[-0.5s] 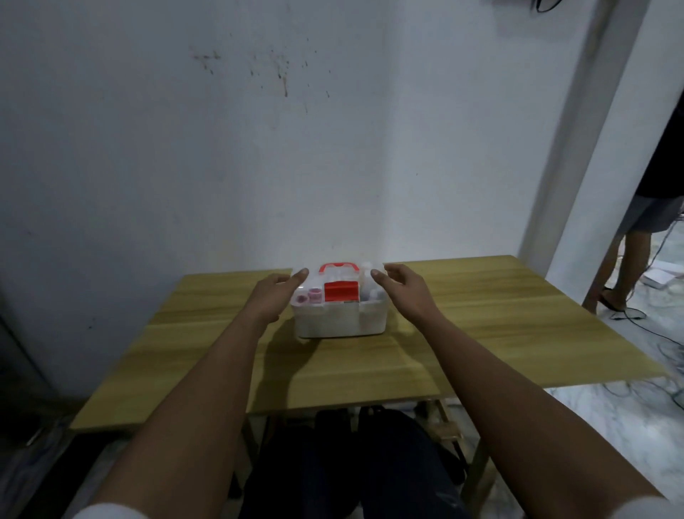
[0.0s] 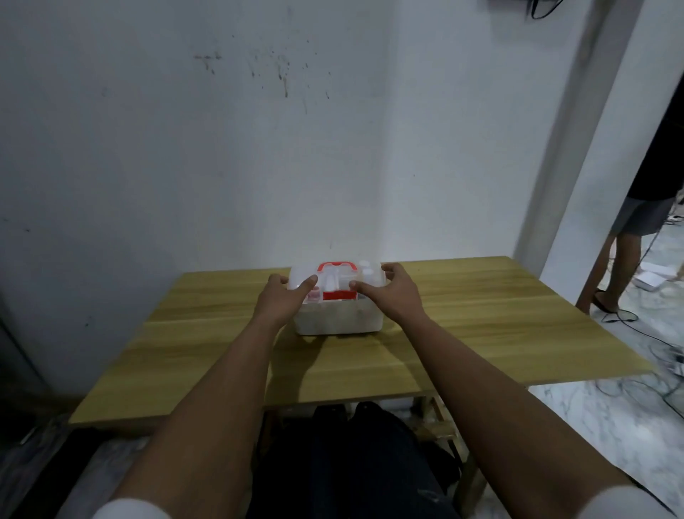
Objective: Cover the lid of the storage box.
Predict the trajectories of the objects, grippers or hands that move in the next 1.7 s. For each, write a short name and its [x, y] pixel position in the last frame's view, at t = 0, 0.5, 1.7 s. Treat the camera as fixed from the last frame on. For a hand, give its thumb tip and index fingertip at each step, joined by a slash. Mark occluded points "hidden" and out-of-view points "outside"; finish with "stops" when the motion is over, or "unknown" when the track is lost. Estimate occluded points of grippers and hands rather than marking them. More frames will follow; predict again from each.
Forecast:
translucent first aid box with red handle and latch: [339, 299] [341, 294] [350, 257]
left hand: [314, 274]/[285, 277] [328, 309]/[300, 268] [336, 274]/[311, 232]
right hand: [349, 281]/[381, 267] [350, 305]/[381, 264] [361, 271]/[386, 232]

